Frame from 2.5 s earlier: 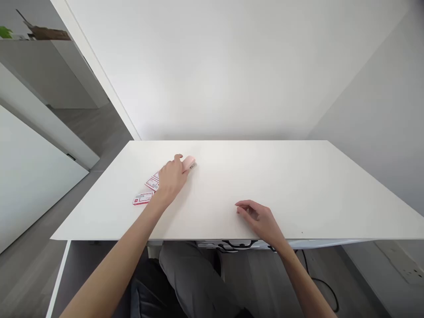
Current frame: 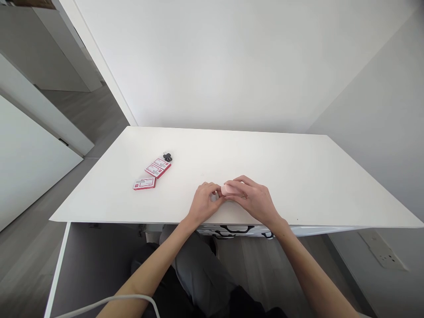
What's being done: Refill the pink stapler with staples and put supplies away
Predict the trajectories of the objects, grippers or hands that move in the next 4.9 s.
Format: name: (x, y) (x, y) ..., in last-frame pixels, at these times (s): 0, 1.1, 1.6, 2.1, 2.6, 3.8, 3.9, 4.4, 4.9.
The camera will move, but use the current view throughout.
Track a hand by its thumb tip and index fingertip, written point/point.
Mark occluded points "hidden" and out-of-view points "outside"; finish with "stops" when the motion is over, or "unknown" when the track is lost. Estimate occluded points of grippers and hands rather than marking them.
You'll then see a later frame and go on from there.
pink stapler: (229, 191) (232, 193) (236, 194) (240, 194) (245, 194) (237, 195) stops
red and white staple box: (144, 183) (144, 183) (144, 183) (144, 183) (144, 183) (150, 187) (157, 190) (200, 205) (196, 204)
left hand: (227, 195)/(222, 198) (231, 200)/(227, 198) (231, 199)/(228, 196) (232, 204)/(228, 193) (230, 200)/(228, 191) (153, 191)/(146, 178) (159, 195)/(153, 180) (201, 212)/(198, 189) (199, 211)/(196, 190)
right hand: (227, 193)/(226, 187) (236, 192)/(235, 185) (243, 192)/(243, 183) (258, 190)/(259, 184) (262, 199)/(262, 188) (272, 190)/(269, 186) (281, 190)/(278, 187) (228, 224)/(224, 227) (216, 216)/(212, 215)

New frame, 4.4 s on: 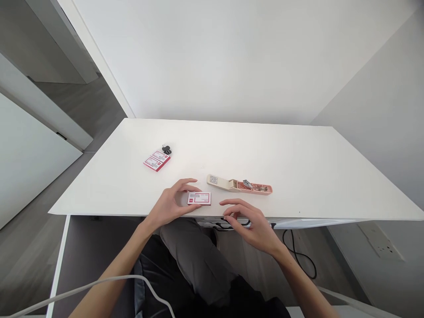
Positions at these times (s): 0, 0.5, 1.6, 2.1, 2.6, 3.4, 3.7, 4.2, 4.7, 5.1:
red and white staple box: (199, 198) (196, 197) (203, 192) (199, 185) (196, 186) (195, 186) (194, 185) (195, 180) (199, 183) (198, 187)
left hand: (200, 204)/(197, 182) (199, 203)/(195, 182) (193, 194)/(195, 182) (189, 190)/(194, 180) (187, 188)/(193, 182) (186, 188)/(192, 184) (186, 186)/(191, 183) (190, 186)/(190, 176) (186, 187)/(189, 190) (188, 191)/(187, 196)
right hand: (229, 216)/(225, 220) (216, 208)/(212, 208) (217, 197)/(219, 194) (215, 190)/(210, 190) (213, 194)/(204, 193) (211, 191)/(203, 190) (208, 189)/(199, 190) (210, 183)/(203, 185) (213, 185)/(215, 184) (212, 188)/(211, 178)

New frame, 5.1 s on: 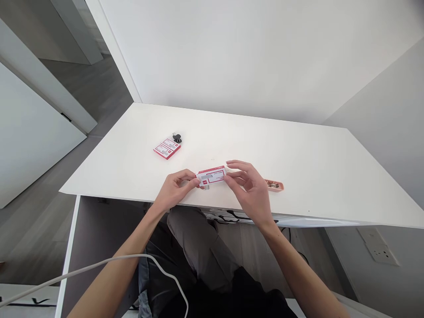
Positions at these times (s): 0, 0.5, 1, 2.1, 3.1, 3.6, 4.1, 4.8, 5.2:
pink stapler: (273, 185) (273, 185) (273, 185) (273, 185) (271, 175) (274, 172) stops
red and white staple box: (212, 176) (207, 182) (154, 168) (156, 160) stops
small strip of staples: (207, 187) (207, 187) (207, 187) (218, 183) (262, 170) (254, 169) hidden hidden hidden
left hand: (201, 179)/(198, 184) (200, 183)/(198, 187) (144, 164)/(144, 171) (212, 185)/(214, 173) (268, 170)/(266, 169) (259, 169)/(256, 168) (257, 170)/(252, 170) (252, 172)/(248, 172) (252, 174)/(250, 174)
right hand: (227, 177)/(227, 168) (224, 184)/(224, 174) (213, 197)/(209, 193) (223, 178)/(227, 194) (281, 186)/(282, 173) (285, 178)/(281, 173) (284, 180)/(280, 175) (285, 182)/(283, 178) (283, 175)/(281, 167)

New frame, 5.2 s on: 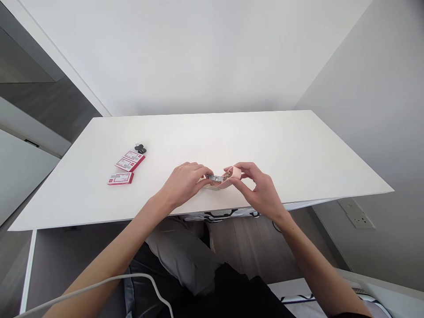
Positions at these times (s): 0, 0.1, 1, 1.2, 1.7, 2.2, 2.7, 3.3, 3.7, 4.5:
pink stapler: (223, 178) (221, 179) (200, 184) (196, 186) (199, 185) (205, 179) (219, 170) (224, 163) stops
red and white staple box: (121, 178) (121, 178) (121, 178) (121, 178) (121, 178) (121, 181) (116, 183) (203, 177) (212, 173) (215, 179)
red and white staple box: (127, 164) (127, 164) (127, 164) (127, 164) (127, 164) (127, 164) (127, 164) (127, 164) (127, 164) (157, 168)
left hand: (212, 179)/(211, 178) (210, 179)/(210, 179) (194, 190)/(192, 185) (186, 193)/(185, 182) (152, 187)/(150, 177) (133, 184)/(111, 174) (130, 186)/(101, 176) (206, 186)/(201, 166) (214, 184)/(210, 160) (164, 176)/(149, 159)
right hand: (231, 179)/(231, 170) (227, 178)/(227, 170) (194, 184)/(196, 177) (192, 186)/(193, 183) (197, 189)/(195, 174) (211, 186)/(208, 172) (219, 181)/(221, 163) (220, 174)/(226, 160) (225, 171)/(227, 158) (234, 166)/(232, 159)

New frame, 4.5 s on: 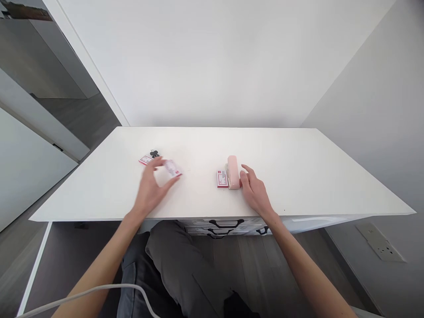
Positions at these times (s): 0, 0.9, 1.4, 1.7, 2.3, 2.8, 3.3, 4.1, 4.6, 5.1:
red and white staple box: (172, 169) (225, 179) stops
red and white staple box: (147, 159) (147, 159) (168, 157) (218, 170) (225, 172) stops
bunch of black binder clips: (154, 154) (154, 154) (154, 154) (154, 154) (154, 154) (160, 155) (203, 157) (225, 162) stops
left hand: (177, 177)/(165, 160) (173, 162)/(160, 149) (173, 167)/(159, 152) (219, 180)/(216, 158) (192, 158)/(190, 147) (160, 156)/(163, 151) (207, 160)/(208, 152) (212, 170)/(219, 151) (209, 172)/(214, 153) (165, 165)/(167, 159)
right hand: (243, 172)/(241, 167) (239, 173)/(237, 169) (240, 173)/(237, 169) (239, 173)/(237, 169) (238, 173)/(237, 169) (238, 174)/(237, 170) (238, 173)/(237, 169) (238, 172)/(237, 168) (241, 171)/(239, 167) (215, 185)/(232, 161)

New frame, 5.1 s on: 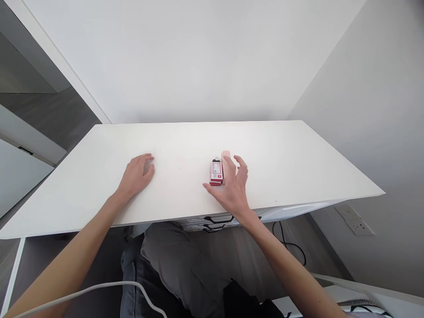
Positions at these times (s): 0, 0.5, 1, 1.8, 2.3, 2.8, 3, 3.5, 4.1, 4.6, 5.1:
pink stapler: (227, 164) (227, 164) (227, 164) (240, 164) (252, 162) (252, 161) (252, 161) (254, 161) (274, 161) (295, 159) (296, 159)
red and white staple box: (216, 184) (216, 184) (216, 184) (233, 179) (243, 175) (242, 175) (242, 175) (245, 177) (267, 176) (286, 173) (287, 173)
red and white staple box: (217, 181) (217, 181) (217, 181) (232, 175) (243, 172) (242, 172) (242, 172) (245, 173) (266, 172) (286, 169) (287, 169)
red and white staple box: (217, 170) (217, 170) (217, 170) (231, 167) (242, 163) (242, 163) (242, 163) (245, 164) (265, 163) (285, 161) (286, 161)
bunch of black binder clips: (216, 160) (216, 160) (216, 160) (224, 157) (233, 153) (234, 154) (237, 154) (242, 155) (259, 154) (278, 152) (278, 152)
right hand: (208, 183)/(223, 157) (213, 184)/(225, 159) (182, 190)/(183, 168) (201, 170)/(209, 154) (209, 157)/(216, 143) (211, 150)/(223, 138) (214, 151)/(226, 139) (218, 154)/(230, 140) (237, 155)/(243, 142) (256, 151)/(259, 139) (256, 152)/(259, 140)

